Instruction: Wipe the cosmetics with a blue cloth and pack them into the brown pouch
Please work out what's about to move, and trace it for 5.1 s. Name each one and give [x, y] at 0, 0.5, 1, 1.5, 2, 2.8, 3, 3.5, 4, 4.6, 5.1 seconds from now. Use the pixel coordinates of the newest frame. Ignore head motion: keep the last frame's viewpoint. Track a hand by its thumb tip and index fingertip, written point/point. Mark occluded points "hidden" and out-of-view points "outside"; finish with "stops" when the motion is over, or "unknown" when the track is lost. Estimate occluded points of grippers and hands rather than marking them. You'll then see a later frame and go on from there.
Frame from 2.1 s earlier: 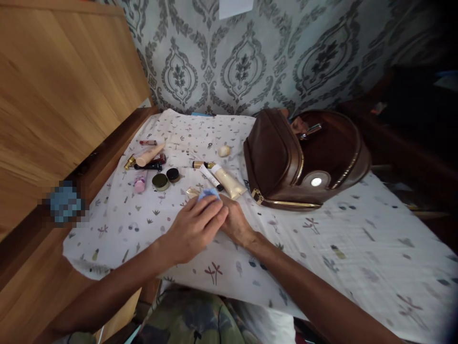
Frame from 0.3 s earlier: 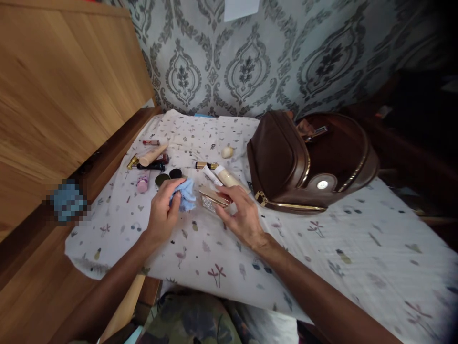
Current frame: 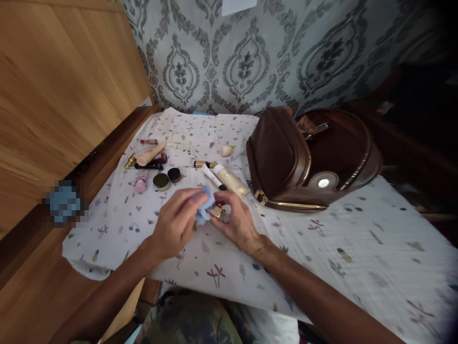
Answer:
blue cloth: [205, 204] [182, 214] [188, 226] [181, 213] [183, 211] [180, 204] [180, 204] [184, 206] [180, 206] [170, 199] [175, 203]
square gold compact: [216, 210] [205, 208] [204, 205] [202, 200] [209, 209] [204, 202] [204, 201] [208, 204] [202, 198] [190, 187] [191, 194]
left hand: [196, 210]/[213, 198] [177, 205]/[186, 203] [195, 200]/[202, 195] [194, 199]/[195, 188] [198, 198]/[199, 192] [195, 188]/[194, 186] [194, 187]/[193, 185] [199, 191]/[199, 190] [192, 186]/[191, 187] [177, 180]/[175, 182] [183, 183]/[181, 184]
right hand: [210, 211]/[212, 196] [211, 211]/[208, 204] [213, 209]/[202, 205] [211, 207]/[215, 185] [208, 217]/[202, 201] [210, 227]/[201, 195] [212, 218]/[202, 194] [215, 199]/[204, 193] [222, 182]/[205, 195] [211, 207]/[210, 188] [203, 205]/[200, 184]

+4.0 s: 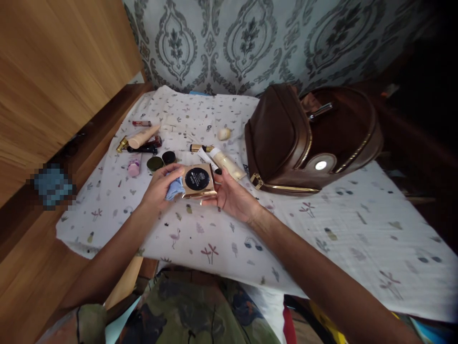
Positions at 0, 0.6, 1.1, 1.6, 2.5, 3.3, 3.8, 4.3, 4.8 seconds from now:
blue cloth: [175, 188] [164, 182] [170, 186] [172, 189] [176, 192] [179, 195] stops
square gold compact: [198, 181] [185, 170] [186, 176] [191, 183] [197, 184] [199, 189] [202, 192] stops
left hand: [188, 168]/[186, 169] [172, 162]/[170, 165] [178, 165]/[176, 167] [183, 172]/[182, 172] [190, 182]/[190, 172] [196, 192]/[194, 175] [198, 194]/[197, 176] [199, 193]/[197, 178] [201, 188]/[199, 177]
right hand: [219, 164]/[201, 178] [207, 189]/[206, 170] [198, 186]/[196, 164] [188, 179]/[181, 163] [194, 185]/[202, 164] [202, 174]/[202, 177] [205, 176]/[205, 178] [202, 185]/[204, 179] [207, 182]/[208, 177]

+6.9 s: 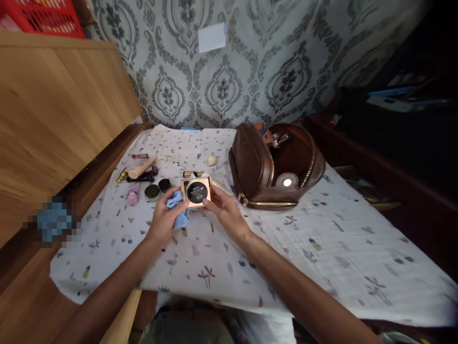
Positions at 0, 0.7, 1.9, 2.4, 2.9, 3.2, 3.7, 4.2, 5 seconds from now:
blue cloth: [178, 209] [194, 208] [234, 163] [269, 163] [267, 164] stops
square gold compact: [197, 192] [210, 197] [264, 155] [315, 141] [294, 151] [290, 156] hidden hidden hidden
left hand: [191, 198]/[185, 189] [200, 197]/[206, 180] [256, 139]/[248, 140] [277, 160]/[290, 154] [269, 167]/[288, 160] [268, 167]/[285, 161] stops
right hand: [202, 199]/[202, 184] [214, 186]/[200, 187] [283, 159]/[286, 123] [330, 143]/[340, 118] [306, 153]/[297, 146] [299, 153]/[292, 149] [289, 155]/[285, 154] [284, 158]/[280, 154] [284, 163]/[269, 161]

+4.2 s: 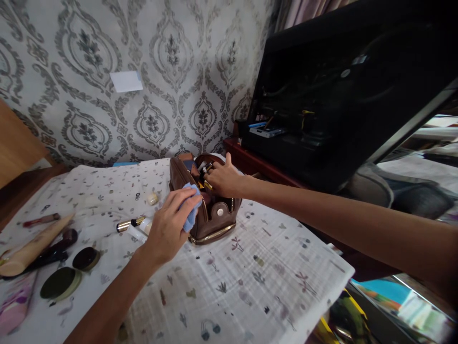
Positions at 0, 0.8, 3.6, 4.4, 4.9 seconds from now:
blue cloth: [191, 207] [191, 208] [208, 197] [182, 262] [182, 266]
left hand: [193, 209]/[204, 199] [193, 209]/[205, 198] [223, 181]/[215, 186] [189, 241]/[192, 244] [188, 245]/[192, 250]

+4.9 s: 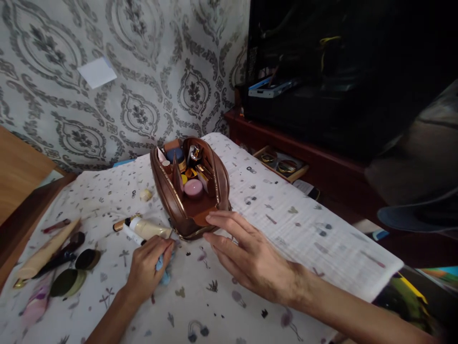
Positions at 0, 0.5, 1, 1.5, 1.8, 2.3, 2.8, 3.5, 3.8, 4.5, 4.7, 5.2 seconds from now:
blue cloth: [162, 268] [163, 271] [156, 282] [132, 279] [95, 262] [104, 261] [99, 255] [88, 273] [99, 272] [107, 281] [104, 278] [97, 277]
slim white tube with black cap: [134, 236] [134, 236] [134, 236] [134, 236] [131, 238] [136, 245] [130, 252] [124, 268] [121, 258] [129, 245] [128, 254] [125, 252]
left hand: [170, 244]/[176, 249] [173, 252]/[178, 255] [156, 278]/[164, 269] [130, 278]/[143, 267] [97, 259]/[106, 250] [108, 261]/[110, 248] [101, 256]/[108, 245] [84, 250]/[98, 250] [85, 252]/[106, 244] [106, 262]/[123, 251] [102, 260]/[118, 254] [90, 253]/[102, 249]
right hand: [217, 245]/[203, 239] [189, 252]/[179, 251] [154, 267]/[147, 263] [141, 250]/[132, 251] [136, 247]/[132, 238] [136, 249]/[136, 243] [126, 256]/[131, 256] [127, 279]/[128, 280] [120, 275]/[127, 276] [106, 271]/[124, 268] [107, 268]/[123, 261] [112, 259]/[128, 248]

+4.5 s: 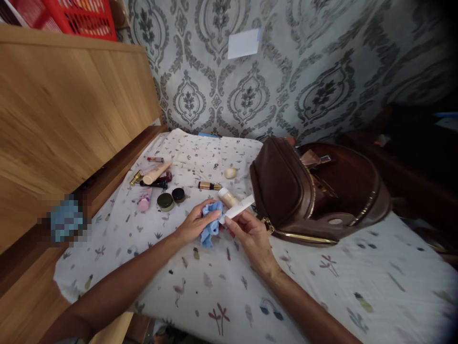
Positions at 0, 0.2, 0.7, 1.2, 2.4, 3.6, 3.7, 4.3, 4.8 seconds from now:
blue cloth: [210, 223] [208, 219] [201, 214] [203, 210] [213, 227] [211, 233] [212, 233] [203, 224] [206, 224]
slim white tube with black cap: [238, 208] [235, 214] [231, 211] [229, 214] [241, 211] [415, 160] [416, 156] [447, 226] [292, 260]
left hand: [222, 210]/[221, 208] [219, 206]/[216, 208] [209, 195]/[203, 196] [215, 204]/[208, 197] [225, 219]/[218, 210] [228, 218]/[221, 212] [229, 218]/[220, 212] [216, 213]/[206, 208] [220, 215]/[207, 210]
right hand: [224, 217]/[225, 223] [227, 215]/[225, 216] [232, 211]/[232, 210] [230, 215]/[229, 213] [231, 221]/[228, 216] [385, 187]/[393, 198] [388, 186]/[389, 183] [457, 267]/[420, 227] [318, 282]/[297, 264]

